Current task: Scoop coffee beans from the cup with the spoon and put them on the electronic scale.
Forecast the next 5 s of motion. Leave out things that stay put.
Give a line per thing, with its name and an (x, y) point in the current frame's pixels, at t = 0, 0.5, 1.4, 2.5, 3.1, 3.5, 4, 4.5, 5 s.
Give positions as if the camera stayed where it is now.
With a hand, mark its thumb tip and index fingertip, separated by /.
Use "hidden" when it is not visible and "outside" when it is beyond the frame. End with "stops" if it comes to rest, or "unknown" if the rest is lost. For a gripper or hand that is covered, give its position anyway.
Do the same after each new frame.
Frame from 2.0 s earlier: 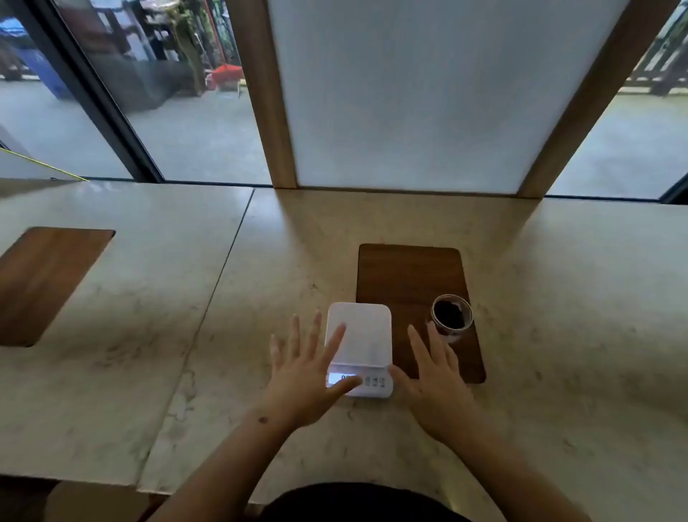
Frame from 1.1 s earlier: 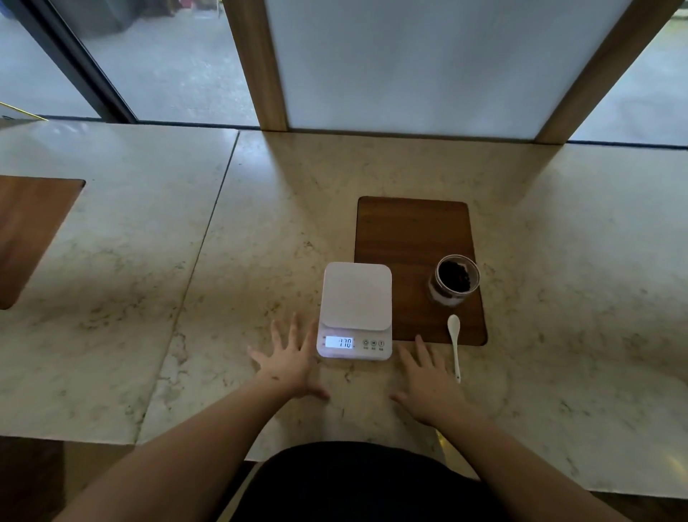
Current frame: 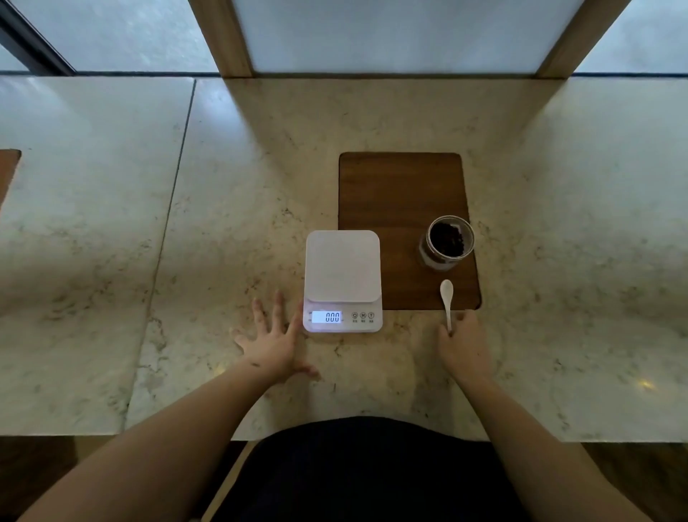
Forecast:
white spoon: (448, 305) (438, 294) (467, 244) (459, 252) (460, 250) (462, 242) (400, 251) (368, 275) (367, 266)
spoonful of coffee beans: hidden hidden hidden hidden (445, 237) (449, 229) (384, 241) (352, 265) (348, 264)
right hand: (441, 326)/(448, 324) (454, 311)/(448, 328) (492, 253)/(487, 269) (476, 263)/(469, 265) (482, 266)/(468, 269) (486, 257)/(472, 262) (423, 264)/(409, 268) (384, 286)/(372, 290) (383, 276)/(382, 288)

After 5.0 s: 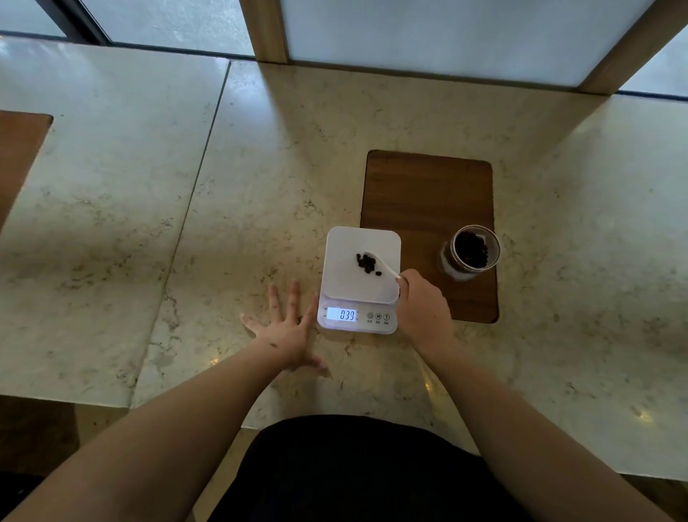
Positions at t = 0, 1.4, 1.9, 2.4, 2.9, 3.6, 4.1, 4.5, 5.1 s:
white spoon: (385, 268) (468, 258) (499, 247) (484, 261) stops
right hand: (402, 279)/(399, 292) (484, 276)/(471, 291) (527, 261)/(521, 273) (509, 272)/(505, 284) (504, 274)/(504, 283) (504, 275)/(492, 281) stops

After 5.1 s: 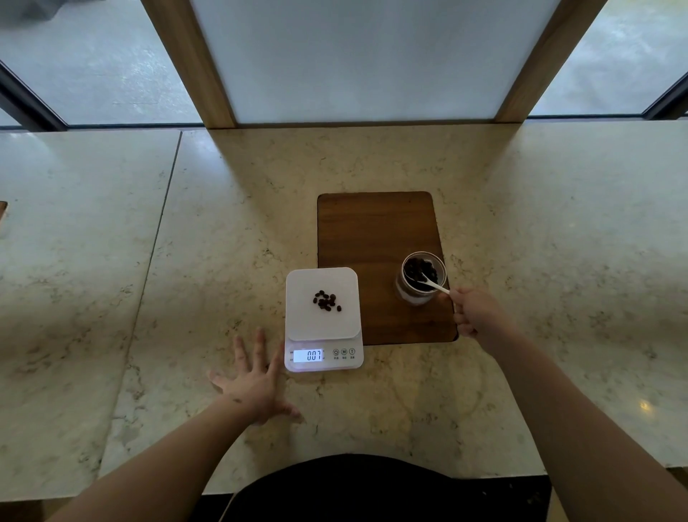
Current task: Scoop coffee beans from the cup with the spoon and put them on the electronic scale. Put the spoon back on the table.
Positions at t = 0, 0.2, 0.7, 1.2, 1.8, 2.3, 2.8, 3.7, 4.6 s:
white spoon: (433, 284) (434, 284) (435, 281) (403, 273) (361, 297) (356, 297) (353, 296) (367, 315) (418, 337)
spoonful of coffee beans: hidden hidden (418, 268) (385, 262) (343, 288) (337, 289) (335, 291) hidden hidden
right hand: (453, 295)/(442, 302) (454, 295)/(442, 302) (458, 293)/(448, 299) (428, 282)/(415, 291) (383, 302)/(370, 312) (375, 300)/(363, 311) (372, 298)/(363, 309) (382, 341)/(379, 349) (415, 364)/(411, 377)

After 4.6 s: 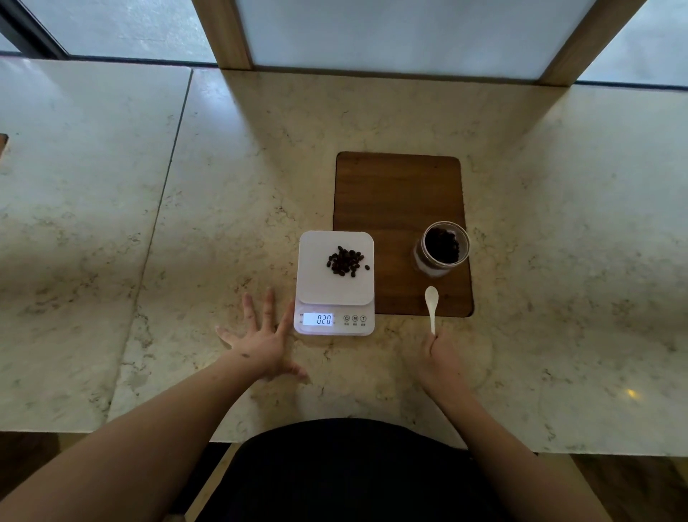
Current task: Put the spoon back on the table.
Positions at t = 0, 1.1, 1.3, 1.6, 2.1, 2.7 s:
right hand: (426, 336)/(420, 349) (437, 335)/(437, 344) stops

